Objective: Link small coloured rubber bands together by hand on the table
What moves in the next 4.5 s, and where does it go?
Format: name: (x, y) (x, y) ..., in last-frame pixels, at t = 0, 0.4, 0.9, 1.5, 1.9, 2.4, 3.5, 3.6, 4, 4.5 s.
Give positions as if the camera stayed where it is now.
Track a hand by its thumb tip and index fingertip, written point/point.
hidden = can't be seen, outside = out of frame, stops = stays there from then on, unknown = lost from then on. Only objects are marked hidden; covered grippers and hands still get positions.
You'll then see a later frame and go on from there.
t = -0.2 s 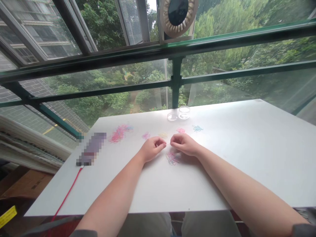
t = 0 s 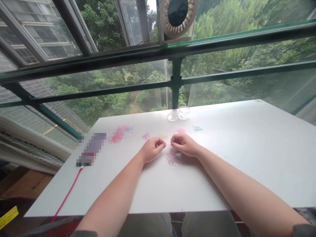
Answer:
pink rubber band: (168, 144) (170, 140) (169, 142) (169, 142) (171, 140) (170, 141) (185, 132) stops
right hand: (172, 146)/(173, 147) (178, 139)/(179, 140) (175, 141)/(176, 143) (174, 143)/(175, 145) (177, 139)/(178, 142) (176, 140)/(177, 142) (188, 131)/(186, 132) stops

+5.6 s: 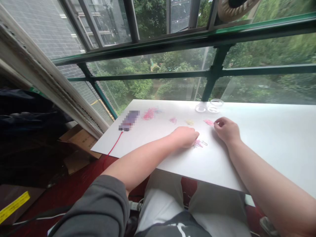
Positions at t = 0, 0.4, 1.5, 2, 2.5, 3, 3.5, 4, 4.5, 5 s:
pink rubber band: hidden (194, 137) (193, 131) (197, 129) (197, 132) (194, 129) stops
left hand: (196, 141)/(195, 141) (192, 138)/(192, 138) (193, 132)/(192, 132) (192, 133)/(193, 132) (195, 138)/(194, 138) (193, 128)/(190, 126) (195, 129)/(194, 130) (195, 130)/(193, 131) (196, 128)/(196, 128) (196, 129)/(192, 130)
right hand: (216, 125)/(215, 124) (213, 123)/(212, 124) (197, 133)/(196, 133) (201, 128)/(201, 130) (201, 128)/(200, 131) (197, 129)/(196, 131) (198, 127)/(197, 130) (197, 128)/(196, 131) (198, 127)/(197, 130) (199, 128)/(199, 130)

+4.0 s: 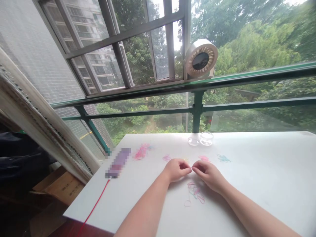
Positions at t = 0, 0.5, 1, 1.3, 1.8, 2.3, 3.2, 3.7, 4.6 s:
left hand: (192, 171)/(190, 171) (192, 168)/(192, 166) (192, 170)/(189, 170) (191, 169)/(188, 169) (189, 164)/(185, 165) (192, 170)/(189, 171) (192, 171)/(189, 171) (190, 170)/(187, 169) (190, 173)/(187, 172)
right hand: (193, 168)/(193, 172) (194, 167)/(194, 171) (196, 169)/(196, 171) (196, 169)/(196, 171) (199, 165)/(199, 168) (196, 170)/(197, 172) (197, 172)/(197, 173) (201, 167)/(202, 169) (198, 176)/(196, 179)

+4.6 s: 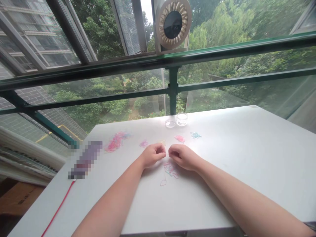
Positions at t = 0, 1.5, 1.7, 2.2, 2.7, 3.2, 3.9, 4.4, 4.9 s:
pink rubber band: (167, 155) (182, 139) (182, 139) (182, 138) hidden hidden hidden hidden hidden
light purple rubber band: hidden hidden hidden hidden hidden (168, 164) (167, 158) (169, 158) (170, 156)
left hand: (166, 155)/(164, 155) (166, 154)/(166, 154) (167, 154)/(166, 154) (167, 154)/(166, 154) (167, 156)/(167, 156) (166, 164)/(167, 165) (168, 159)/(166, 160) (168, 160)/(167, 161) (167, 158)/(169, 158)
right hand: (173, 157)/(171, 159) (184, 138)/(183, 140) (183, 138)/(183, 139) (186, 138)/(181, 137) (187, 137)/(181, 130) (175, 149)/(175, 151) (173, 159)/(171, 158) (173, 159)/(172, 160) (173, 157)/(173, 158)

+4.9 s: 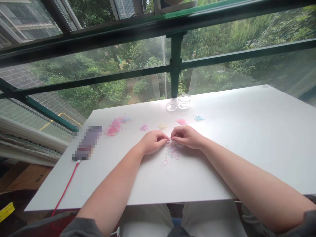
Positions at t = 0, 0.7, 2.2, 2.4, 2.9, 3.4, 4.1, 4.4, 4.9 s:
left hand: (167, 141)/(170, 141) (169, 141)/(168, 139) (168, 138)/(166, 139) (168, 139)/(166, 140) (167, 139)/(164, 141) (166, 138)/(162, 139) (166, 137)/(163, 139) stops
right hand: (173, 139)/(173, 141) (172, 138)/(173, 140) (174, 137)/(172, 137) (172, 137)/(173, 138) (174, 137)/(174, 139) (175, 132)/(177, 134) (173, 137)/(173, 137) stops

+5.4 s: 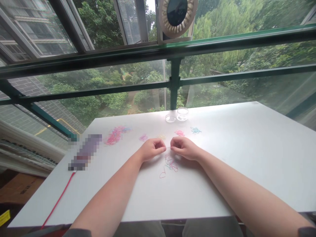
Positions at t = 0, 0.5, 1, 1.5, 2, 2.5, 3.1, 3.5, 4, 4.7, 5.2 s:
light purple rubber band: (168, 148) (168, 148) (169, 149) (170, 148) (168, 149) (167, 143) (165, 143) (166, 147) (168, 146) (169, 148) (144, 139)
left hand: (166, 150)/(164, 151) (167, 150)/(163, 151) (167, 150)/(166, 149) (168, 151)/(166, 148) (165, 151)/(163, 152) (162, 144)/(158, 144) (163, 145)/(160, 147) (166, 148)/(162, 150) (166, 148)/(163, 150) (167, 150)/(166, 150) (141, 139)/(143, 140)
right hand: (173, 149)/(174, 150) (175, 150)/(176, 150) (174, 150)/(175, 150) (174, 150)/(175, 151) (175, 151)/(175, 151) (176, 145)/(178, 145) (172, 147)/(170, 144) (170, 147)/(169, 147) (171, 147)/(171, 148) (171, 148)/(172, 149) (172, 146)/(173, 149)

